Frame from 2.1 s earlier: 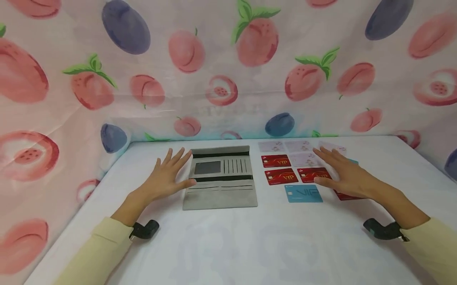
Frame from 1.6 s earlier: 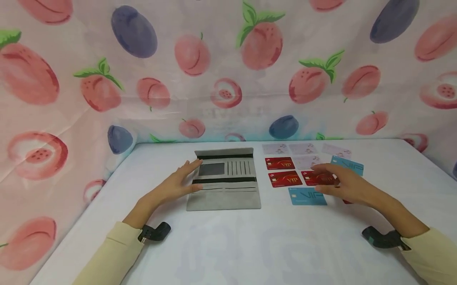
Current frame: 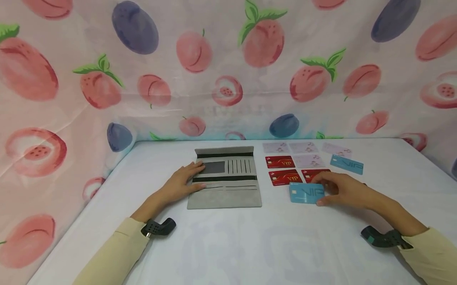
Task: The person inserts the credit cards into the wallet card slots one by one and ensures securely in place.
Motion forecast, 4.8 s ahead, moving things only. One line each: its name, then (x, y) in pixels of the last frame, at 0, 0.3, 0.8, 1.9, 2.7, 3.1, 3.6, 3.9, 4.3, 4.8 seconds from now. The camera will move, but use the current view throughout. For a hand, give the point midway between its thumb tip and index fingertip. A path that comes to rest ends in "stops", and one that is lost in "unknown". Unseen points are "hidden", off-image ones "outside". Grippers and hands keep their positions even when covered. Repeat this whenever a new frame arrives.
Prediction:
blue VIP card: (307, 193) (307, 193) (297, 181) (256, 164) (242, 163) (242, 167) (240, 166) (233, 166) stops
right hand: (314, 194) (313, 190) (306, 175) (265, 160) (250, 158) (248, 163) (246, 161) (244, 161) (243, 162) (242, 165)

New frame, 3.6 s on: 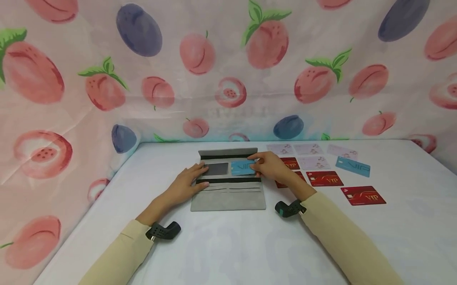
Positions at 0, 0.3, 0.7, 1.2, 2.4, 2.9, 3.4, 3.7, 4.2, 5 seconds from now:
blue VIP card: (243, 168) (237, 168) (236, 168) (234, 168) (227, 168) (223, 168) stops
right hand: (250, 163) (248, 162) (247, 164) (246, 167) (237, 167) (233, 168) stops

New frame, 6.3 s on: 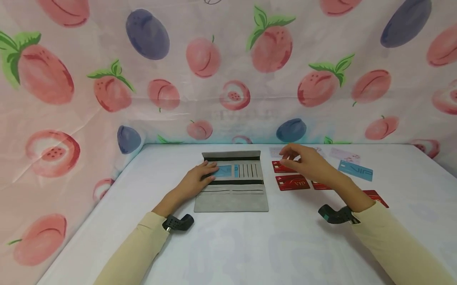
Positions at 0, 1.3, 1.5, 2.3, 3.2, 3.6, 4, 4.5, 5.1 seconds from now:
red VIP card: (368, 198) (368, 198) (368, 198) (365, 199) (368, 196) (366, 192) (353, 181) (323, 168) (291, 157)
right hand: (282, 159) (363, 192) (368, 195) (370, 198) (371, 195) (373, 186) (363, 175) (333, 161) (301, 153)

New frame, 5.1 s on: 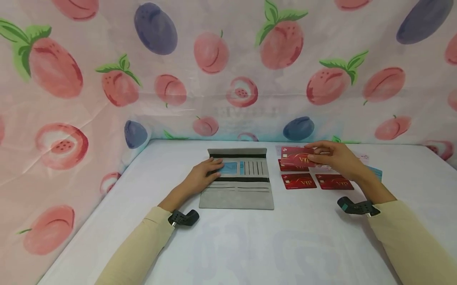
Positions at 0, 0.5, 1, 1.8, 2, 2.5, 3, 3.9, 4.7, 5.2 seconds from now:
red VIP card: (298, 157) (272, 158) (261, 159) (260, 164) (260, 166) (259, 169) (258, 168) (258, 168) (256, 167) (253, 168)
right hand: (308, 152) (280, 154) (270, 155) (268, 160) (267, 161) (266, 164) (266, 165) (264, 163) (268, 166) (266, 166)

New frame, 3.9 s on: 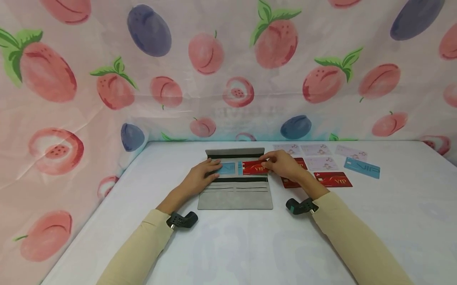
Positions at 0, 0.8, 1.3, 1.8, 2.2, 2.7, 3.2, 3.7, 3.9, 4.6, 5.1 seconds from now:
red VIP card: (256, 168) (254, 167) (251, 168) (248, 168) (245, 168) stops
right hand: (262, 162) (266, 165) (264, 166) (260, 166) (257, 167) (253, 167) (250, 167) (247, 167) stops

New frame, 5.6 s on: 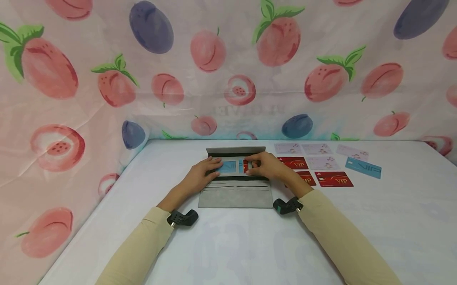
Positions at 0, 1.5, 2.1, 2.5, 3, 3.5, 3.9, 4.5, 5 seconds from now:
right hand: (246, 165) (246, 165) (248, 163) (263, 160) (285, 164) (301, 171) (306, 175) stops

